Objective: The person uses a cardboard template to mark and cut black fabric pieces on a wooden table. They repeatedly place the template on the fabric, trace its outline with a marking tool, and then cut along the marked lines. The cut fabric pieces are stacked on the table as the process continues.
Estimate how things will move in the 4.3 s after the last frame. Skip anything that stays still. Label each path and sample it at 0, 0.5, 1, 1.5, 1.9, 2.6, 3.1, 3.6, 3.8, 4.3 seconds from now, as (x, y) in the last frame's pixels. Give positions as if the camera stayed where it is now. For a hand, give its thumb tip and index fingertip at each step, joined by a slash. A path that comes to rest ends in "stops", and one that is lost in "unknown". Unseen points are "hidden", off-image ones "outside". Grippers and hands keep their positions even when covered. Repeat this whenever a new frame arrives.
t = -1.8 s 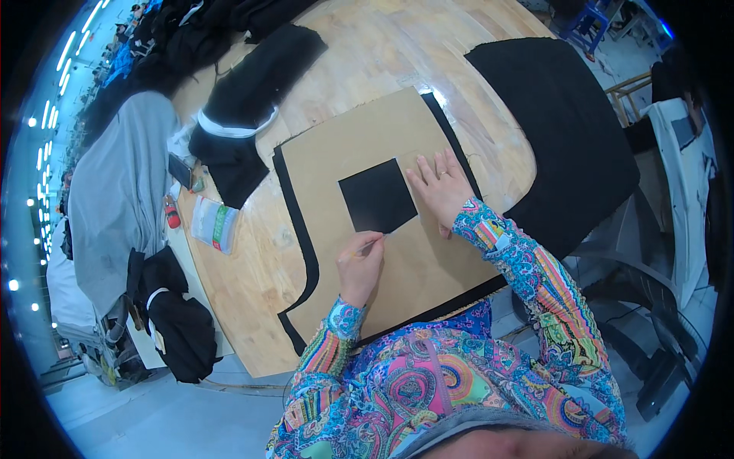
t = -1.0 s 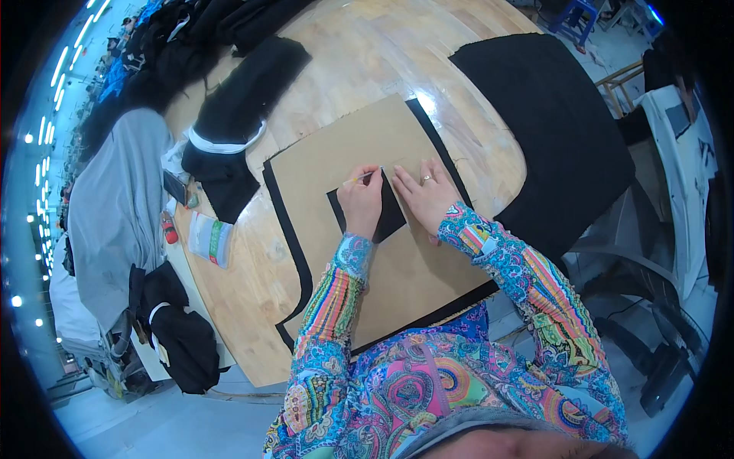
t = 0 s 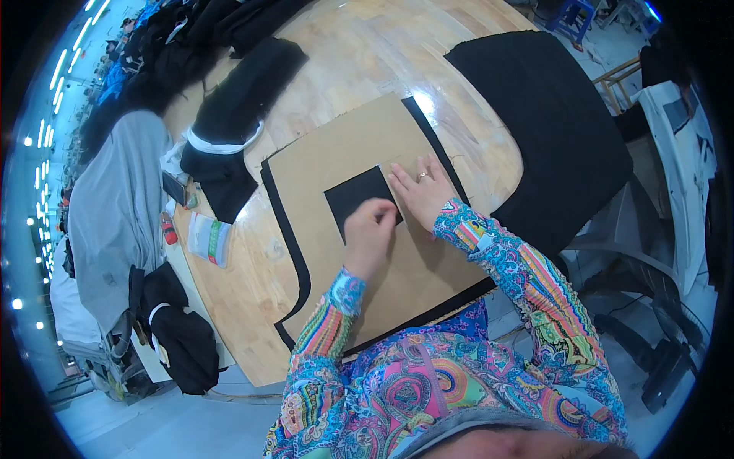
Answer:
brown cardboard template with pocket cutout: (388, 246) (388, 246) (388, 246) (388, 246) (369, 248) (195, 280) (240, 293) stops
thin marking pen: (382, 217) (356, 168) (385, 199) (333, 236) (301, 260) (338, 294) (364, 315) (339, 319) (333, 321) (342, 325)
black fabric panel: (349, 200) (349, 200) (349, 200) (349, 200) (349, 200) (349, 200) (349, 200) (364, 226) stops
left hand: (391, 207)/(389, 205) (372, 165)/(369, 166) (393, 195)/(391, 194) (304, 244)/(304, 241) (310, 256)/(305, 253) (183, 318)/(179, 321) (373, 338)/(374, 329) (357, 323)/(350, 320) (355, 322)/(346, 319) (351, 328)/(345, 322)
right hand: (415, 204)/(395, 175) (433, 222)/(395, 177) (436, 226)/(397, 171) (438, 236)/(392, 174) (438, 231)/(427, 178) (447, 311)/(437, 296) (444, 305)/(439, 292) (441, 304)/(434, 285) (440, 293)/(435, 281) (453, 257)/(446, 257)

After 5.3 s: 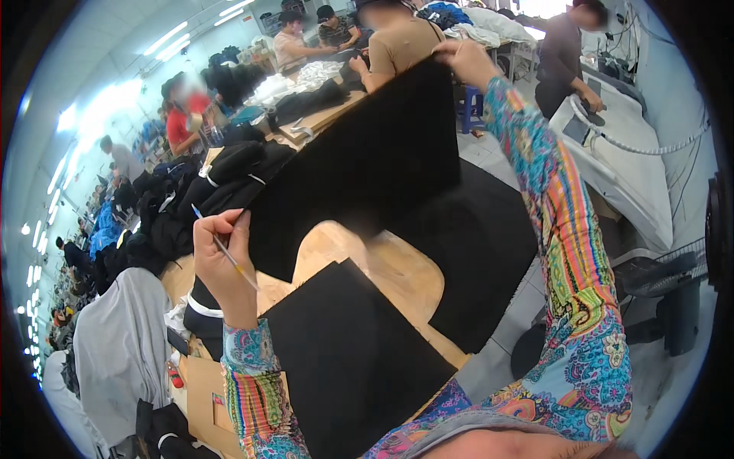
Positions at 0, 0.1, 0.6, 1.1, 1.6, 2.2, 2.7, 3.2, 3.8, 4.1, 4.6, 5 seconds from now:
brown cardboard template with pocket cutout: (206, 410) (206, 410) (206, 410) (206, 410) (206, 410) (226, 418) (213, 430) (210, 427) (229, 366) (315, 371) (336, 364) (338, 359)
thin marking pen: (225, 249) (265, 246) (454, 309) (456, 328) (255, 456) (242, 455) (231, 443) (210, 441) (243, 395) (269, 359) (314, 296) (336, 292)
black fabric panel: (367, 161) (374, 139) (462, 222) (469, 229) (466, 236) stops
left hand: (247, 219)/(236, 232) (280, 215)/(271, 226) (455, 305)/(457, 304) (466, 346)/(459, 340) (251, 444)/(244, 447) (241, 445)/(234, 454) (237, 437)/(226, 446) (211, 439)/(205, 442) (177, 418)/(172, 417) (259, 381)/(252, 380) (325, 302)/(321, 295) (341, 284)/(337, 279)
right hand: (440, 62)/(436, 56) (456, 49)/(451, 43) (527, 189)/(520, 188) (546, 205)/(542, 196) (406, 331)/(395, 311) (377, 404)/(365, 373) (372, 414)/(357, 386) (371, 414)/(357, 386) (369, 385)/(372, 338) (420, 373)/(410, 354) (426, 372)/(419, 351) (427, 374)/(420, 353)

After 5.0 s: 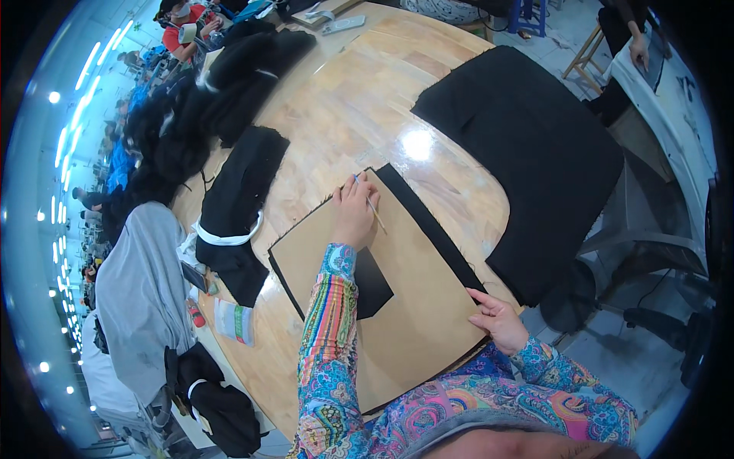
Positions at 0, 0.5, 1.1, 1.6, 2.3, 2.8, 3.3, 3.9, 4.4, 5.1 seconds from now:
thin marking pen: (370, 205) (371, 204) (372, 201) (369, 202) (366, 202) (366, 201) (373, 201) (375, 200) (377, 197) (345, 252)
left hand: (377, 196)/(372, 189) (377, 193)/(371, 186) (377, 192)/(372, 185) (372, 193)/(366, 187) (372, 192)/(366, 178) (372, 192)/(362, 171) (377, 190)/(369, 186) (381, 189)/(373, 181) (383, 189)/(375, 182) (361, 245)/(362, 243)
right hand: (471, 320)/(466, 292) (470, 320)/(465, 291) (469, 319)/(464, 290) (476, 333)/(474, 319) (480, 330)/(472, 318) (480, 327)/(474, 316) (478, 327)/(479, 324) (461, 307)/(462, 306) (411, 263)/(392, 240) (401, 260)/(388, 241)

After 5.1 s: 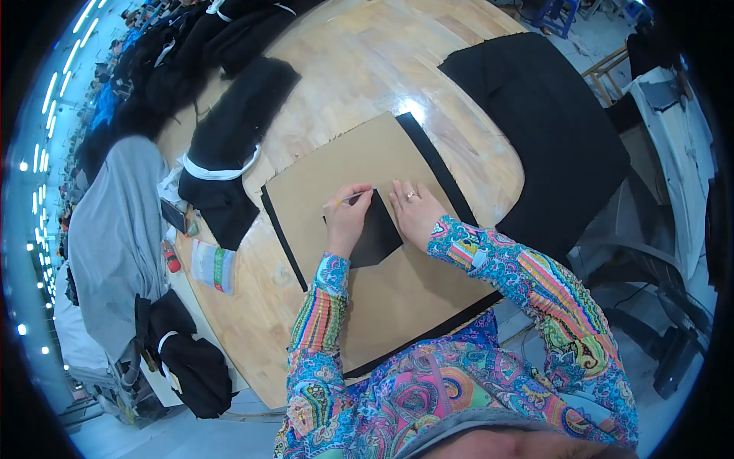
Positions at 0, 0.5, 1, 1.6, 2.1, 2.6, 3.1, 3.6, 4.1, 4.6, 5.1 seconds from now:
thin marking pen: (349, 197) (353, 197) (305, 227) (306, 224) (304, 226) (317, 236) (332, 273) (364, 273) (364, 273) (334, 274) (380, 260)
left hand: (368, 191)/(368, 190) (371, 190)/(369, 189) (318, 219)/(317, 217) (320, 217)/(319, 217) (317, 219)/(317, 219) (325, 230)/(323, 231) (342, 269)/(340, 266) (372, 268)/(372, 265) (373, 268)/(372, 264) (343, 270)/(343, 268) (386, 256)/(385, 252)

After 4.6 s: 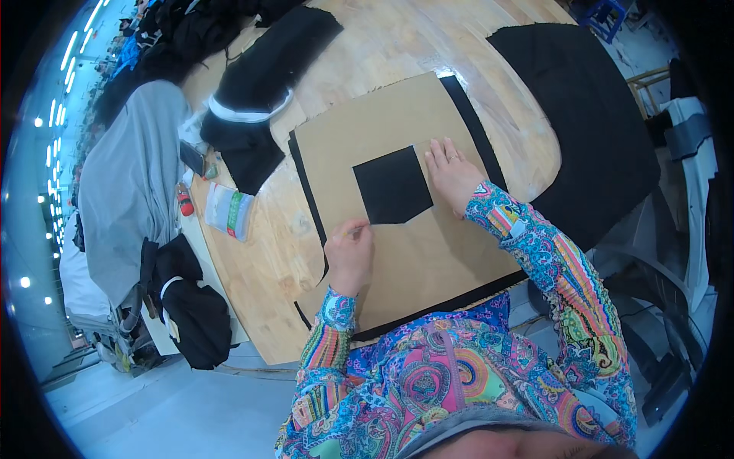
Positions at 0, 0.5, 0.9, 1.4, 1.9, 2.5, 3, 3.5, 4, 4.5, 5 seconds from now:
thin marking pen: (354, 231) (405, 221) (416, 219) (414, 219) (390, 233) (386, 236) (389, 167) (390, 156) (407, 179) (386, 179) (382, 155)
left hand: (365, 227)/(364, 226) (413, 218)/(412, 214) (427, 213)/(426, 210) (426, 212)/(425, 208) (401, 226)/(401, 223) (396, 230)/(397, 227) (399, 162)/(398, 160) (404, 151)/(402, 149) (415, 173)/(413, 170) (404, 174)/(402, 171) (403, 147)/(400, 146)
right hand: (459, 200)/(432, 152) (458, 203)/(430, 151) (443, 181)/(429, 151) (449, 185)/(430, 150) (459, 203)/(432, 151) (456, 198)/(430, 151) (440, 177)/(429, 151) unknown

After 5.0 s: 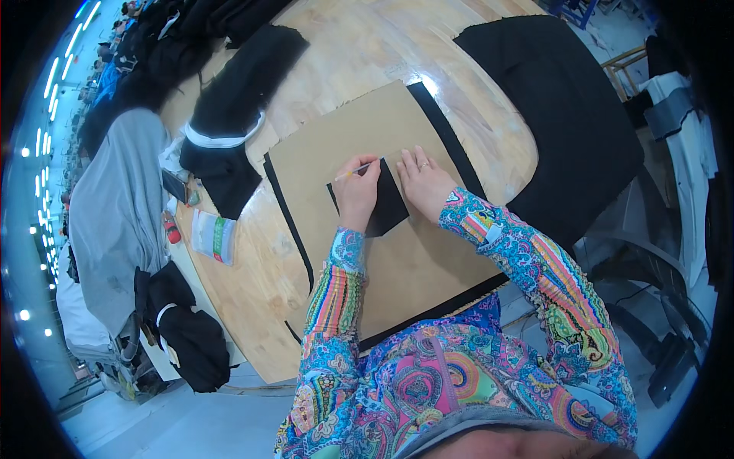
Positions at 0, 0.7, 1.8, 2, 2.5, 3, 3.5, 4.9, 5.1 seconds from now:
brown cardboard template with pocket cutout: (382, 238) (382, 238) (363, 262) (368, 269) (237, 280) (244, 295) stops
thin marking pen: (356, 170) (288, 269) (283, 254) (252, 279) (199, 324) (357, 328) (343, 332) (252, 74) (243, 4)
black fabric panel: (388, 207) (388, 207) (388, 207) (388, 207) (388, 207) (384, 213) (382, 216) (518, 37) outside
left hand: (375, 160)/(373, 159) (292, 257)/(293, 250) (295, 243)/(286, 244) (285, 260)/(271, 263) (197, 315)/(194, 320) (366, 337)/(364, 330) (356, 324)/(350, 322) (279, 38)/(259, 62) outside
right hand: (423, 190)/(403, 159) (433, 215)/(408, 164) (472, 205)/(461, 195) (468, 204)/(460, 193) (478, 268)/(480, 251) (487, 262)/(488, 251) (474, 277)/(477, 251) (621, 0)/outside unknown

